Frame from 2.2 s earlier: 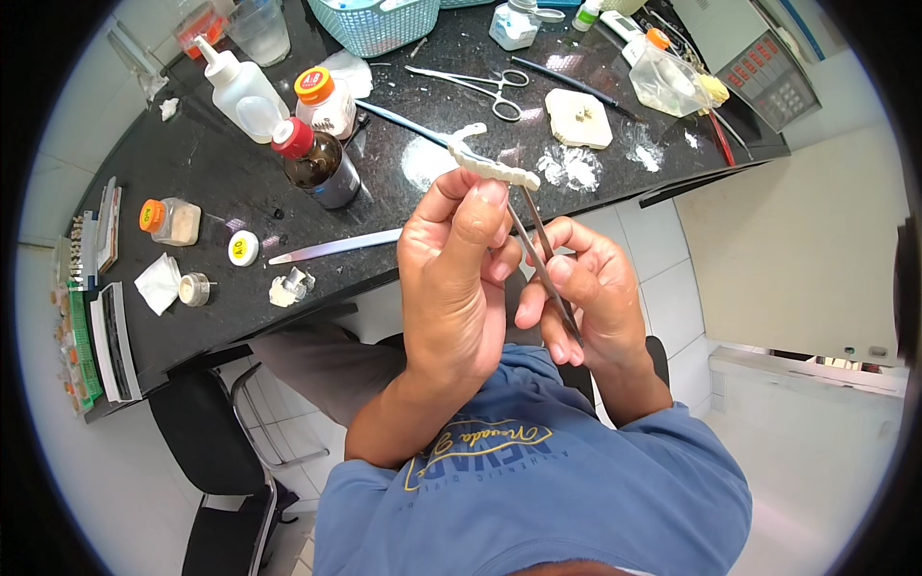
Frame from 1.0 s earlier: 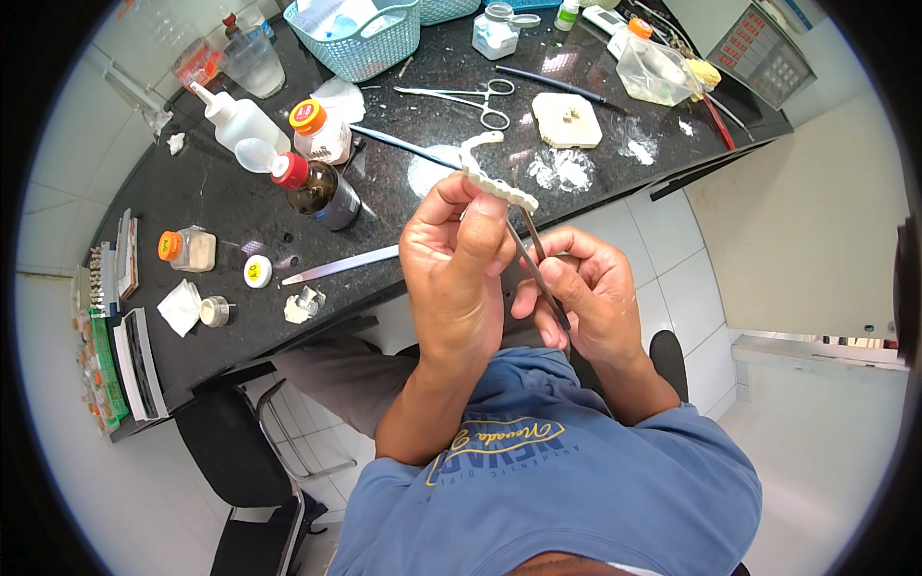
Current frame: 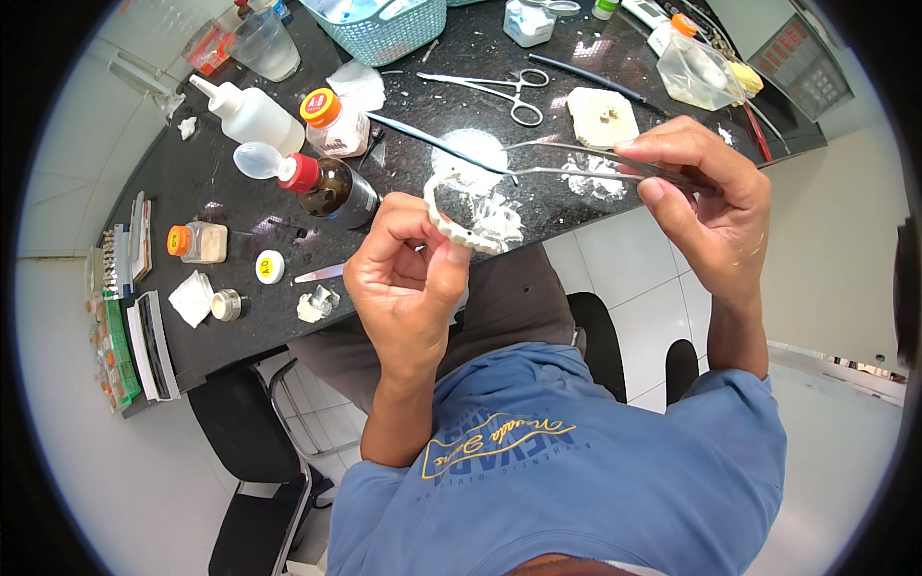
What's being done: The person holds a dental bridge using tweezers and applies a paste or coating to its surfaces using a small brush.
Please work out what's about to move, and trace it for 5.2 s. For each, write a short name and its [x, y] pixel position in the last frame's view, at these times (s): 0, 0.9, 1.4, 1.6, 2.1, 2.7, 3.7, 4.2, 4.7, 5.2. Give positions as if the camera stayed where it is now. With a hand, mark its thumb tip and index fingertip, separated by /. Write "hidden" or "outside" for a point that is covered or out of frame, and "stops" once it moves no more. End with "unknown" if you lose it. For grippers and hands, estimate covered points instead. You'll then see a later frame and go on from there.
white arch-shaped dental bridge: [447, 226] [439, 238] [438, 239] [438, 243] [435, 247] [433, 244] [462, 193] [465, 190] [475, 182] [426, 178]
bent-tip metal tweezers: [612, 163] [581, 213] [580, 213] [579, 216] [574, 228] [569, 222] [546, 202] [546, 208] [543, 200] [487, 224]
left hand: [465, 240]/[447, 238] [457, 249]/[444, 240] [464, 251]/[447, 243] [465, 261]/[445, 251] [462, 261]/[442, 251] [459, 257]/[442, 247] [453, 200]/[440, 194] [454, 204]/[436, 196] [368, 215]/[362, 208] [492, 238]/[503, 201]
right hand: [641, 181]/[628, 150] [627, 218]/[606, 179] [623, 221]/[608, 161] [624, 221]/[607, 168] [614, 228]/[588, 210] [609, 236]/[586, 197] [571, 222]/[559, 203] [566, 229]/[551, 206] [561, 218]/[546, 207] [511, 243]/[499, 221]

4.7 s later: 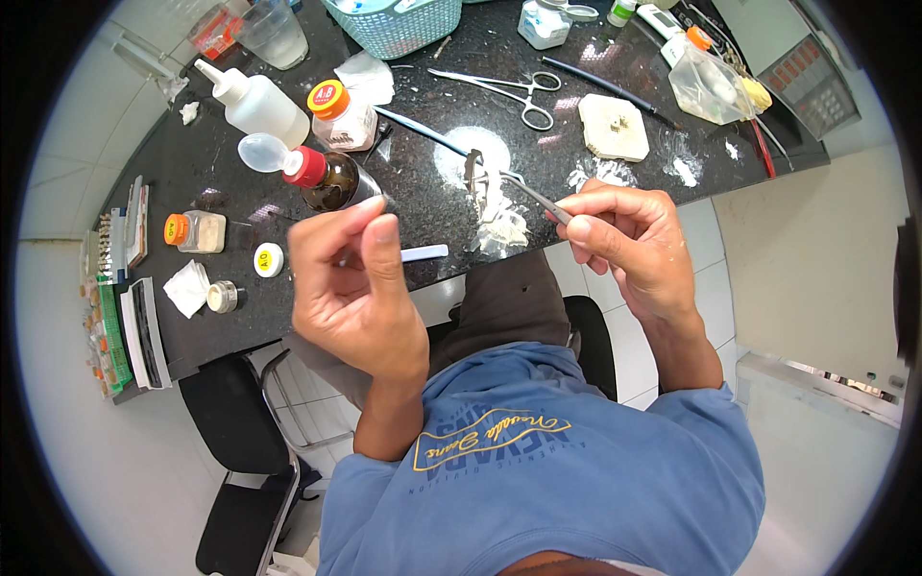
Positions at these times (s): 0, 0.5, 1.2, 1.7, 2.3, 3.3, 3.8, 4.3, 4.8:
white arch-shaped dental bridge: [484, 184] [436, 178] [414, 134] [417, 83] [412, 100] [451, 129] [503, 135] [494, 128] [507, 126]
bent-tip metal tweezers: [552, 207] [496, 229] [461, 221] [431, 163] [472, 205] [479, 248] [513, 201] [508, 184] [515, 186]
ring-handled steel forceps: [504, 88] [504, 88] [500, 82] [505, 48] [541, 238] [538, 220] [554, 235] [540, 225] [553, 226]
left hand: [375, 214]/[369, 206] [501, 243]/[512, 206] [458, 217]/[486, 208] [423, 165]/[467, 155] [444, 165]/[493, 151] [465, 194]/[520, 193] [506, 198]/[556, 203] [496, 191]/[547, 191] [518, 184]/[560, 191]
right hand: [569, 227]/[554, 214] [518, 249]/[507, 227] [508, 80]/[514, 83] [508, 55]/[511, 40] [592, 233]/[568, 222] [575, 208]/[564, 197] [590, 230]/[586, 221] [583, 224]/[572, 222] [592, 217]/[586, 215]

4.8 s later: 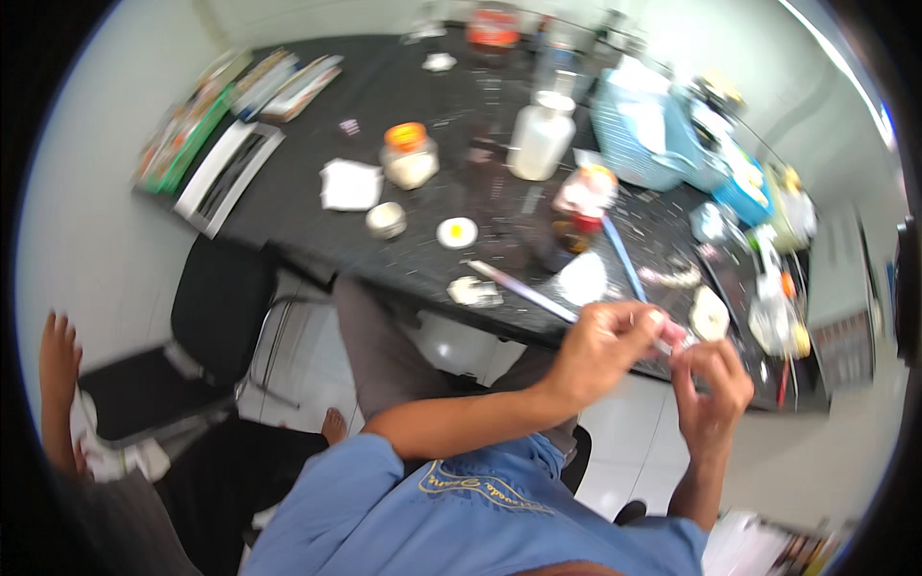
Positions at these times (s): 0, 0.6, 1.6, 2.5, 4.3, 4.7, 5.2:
white arch-shaped dental bridge: [670, 276] [655, 253] [657, 217] [674, 216] [724, 200] [719, 208] [718, 204]
bent-tip metal tweezers: [651, 314] [630, 324] [630, 290] [655, 294] [707, 268] [703, 261] [699, 275]
ring-handled steel forceps: [668, 348] [639, 331] [725, 287] [678, 266] stops
slim silver-handled tool: [796, 371] [796, 371] [796, 371] [796, 371] [825, 372] [729, 309] [786, 335]
left hand: [659, 314]/[670, 332] [634, 293]/[649, 313] [633, 264]/[646, 280] [661, 265]/[675, 275] [724, 238]/[719, 239] [718, 245]/[713, 246] [716, 243]/[715, 243]
right hand: [678, 358]/[682, 353] [670, 355]/[680, 351] [735, 302]/[737, 296] [666, 310]/[664, 302] [820, 385]/[819, 382] [734, 328]/[738, 317] [765, 335]/[767, 333]

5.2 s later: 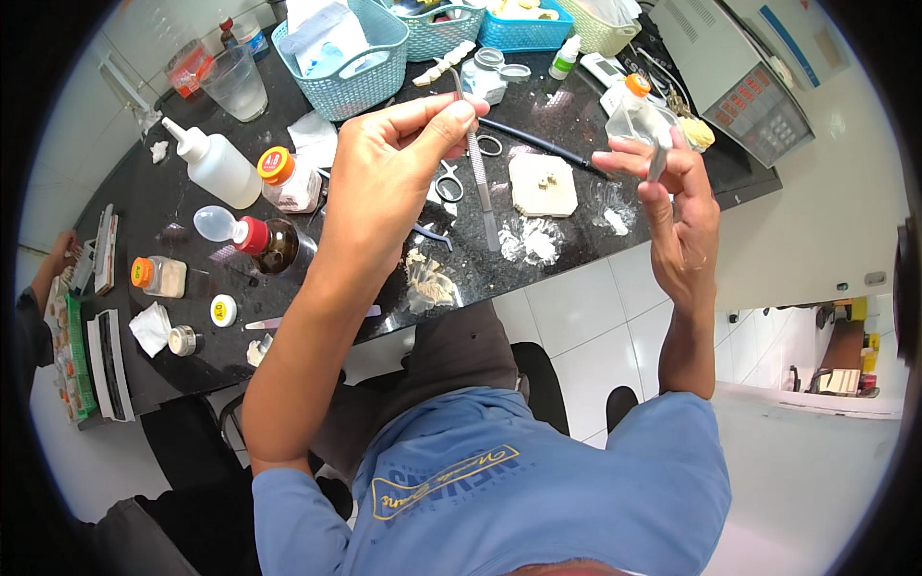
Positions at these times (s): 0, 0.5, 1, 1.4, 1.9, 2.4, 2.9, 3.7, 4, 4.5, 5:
white arch-shaped dental bridge: [444, 63] [462, 71] [483, 82] [484, 93] [441, 67] [420, 46] [433, 78] [445, 119] [427, 111] [445, 126] [428, 129]
bent-tip metal tweezers: [477, 161] [481, 168] [486, 179] [490, 189] [462, 159] [452, 149] [434, 175] [404, 194] [381, 180] [407, 197] [384, 202]
slim silver-handled tool: [657, 163] [596, 206] [537, 202] [551, 205] [591, 117] [555, 109] [571, 119] stops
left hand: [467, 110]/[480, 108] [481, 117]/[490, 119] [493, 131]/[498, 131] [500, 143]/[507, 143] [460, 116]/[470, 115] [442, 99]/[452, 95] [435, 151]/[436, 126] [416, 201]/[409, 170] [408, 200]/[412, 171] [414, 208]/[409, 178] [413, 219]/[409, 184]
right hand: [630, 174]/[635, 168] [626, 245]/[612, 227] [579, 200]/[560, 186] [582, 210]/[566, 195] [604, 126]/[605, 123] [564, 107]/[572, 111] [463, 178]/[477, 155] [439, 159]/[454, 130] [454, 163]/[458, 131] [442, 149]/[446, 119] [442, 161]/[454, 123]

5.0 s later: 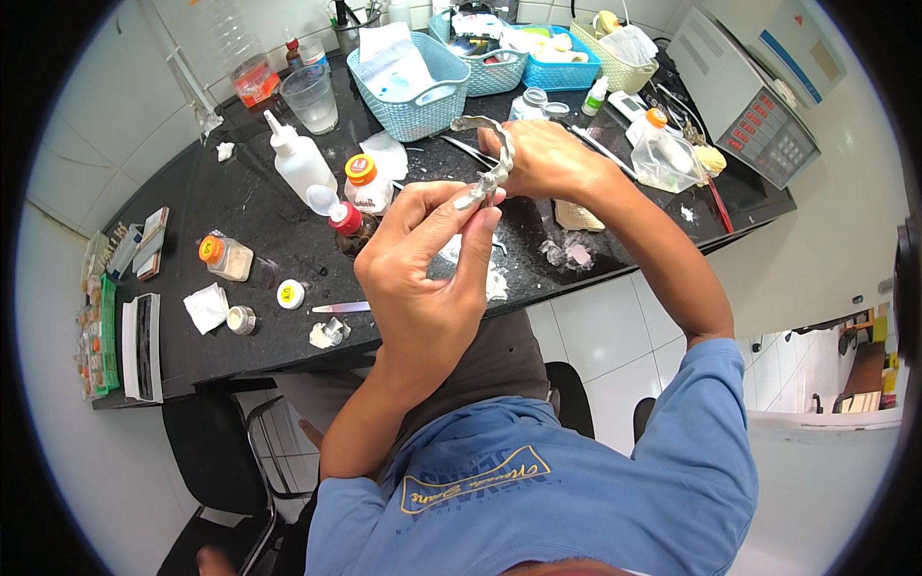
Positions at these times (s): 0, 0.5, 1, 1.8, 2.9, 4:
white arch-shaped dental bridge: [504, 147] [449, 163] [443, 154] [420, 166] [406, 192] [444, 160]
bent-tip metal tweezers: [468, 199] [491, 273] [464, 304] [424, 325] [422, 334] [442, 277]
ring-handled steel forceps: [474, 153] [486, 166] [480, 145] [551, 207] [518, 224] [524, 190]
left hand: [490, 214]/[489, 186] [463, 231]/[491, 217] [418, 234]/[457, 229] [379, 252]/[402, 253] [390, 290]/[394, 297] [441, 240]/[456, 227]
right hand: [495, 184]/[505, 151] [510, 186]/[496, 137] [503, 181]/[501, 148] [534, 303]/[523, 221] [515, 328]/[507, 238] [524, 270]/[516, 206]

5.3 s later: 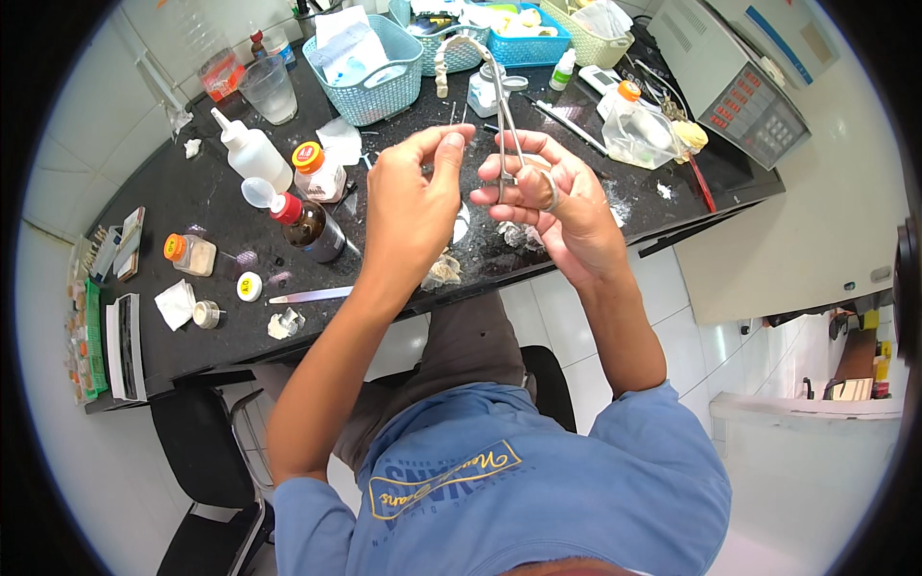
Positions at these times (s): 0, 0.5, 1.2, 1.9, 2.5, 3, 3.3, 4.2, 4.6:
white arch-shaped dental bridge: [458, 43] [390, 49] [325, 60] [332, 97] [376, 115] [364, 111] [370, 109] [394, 94] [399, 96]
bent-tip metal tweezers: [454, 127] [448, 137] [439, 155] [469, 101] [349, 202] [361, 192] [362, 184] [392, 163] [369, 170]
ring-handled steel forceps: [507, 130] [449, 123] [397, 127] [374, 173] [415, 187] [404, 173] [408, 169] [422, 155] [417, 159]
left hand: [461, 142]/[464, 136] [469, 165]/[475, 137] [389, 140]/[431, 140] [356, 194]/[411, 203] [399, 224]/[439, 231] [384, 210]/[425, 226] [391, 205]/[423, 218] [404, 191]/[435, 212] [399, 187]/[437, 209]
right hand: [528, 169]/[503, 143] [446, 189]/[475, 150] [477, 140]/[489, 137] [481, 124]/[483, 100] [443, 215]/[420, 186] [465, 208]/[435, 187] [452, 198]/[420, 183] [465, 186]/[444, 165] [452, 198]/[428, 173]

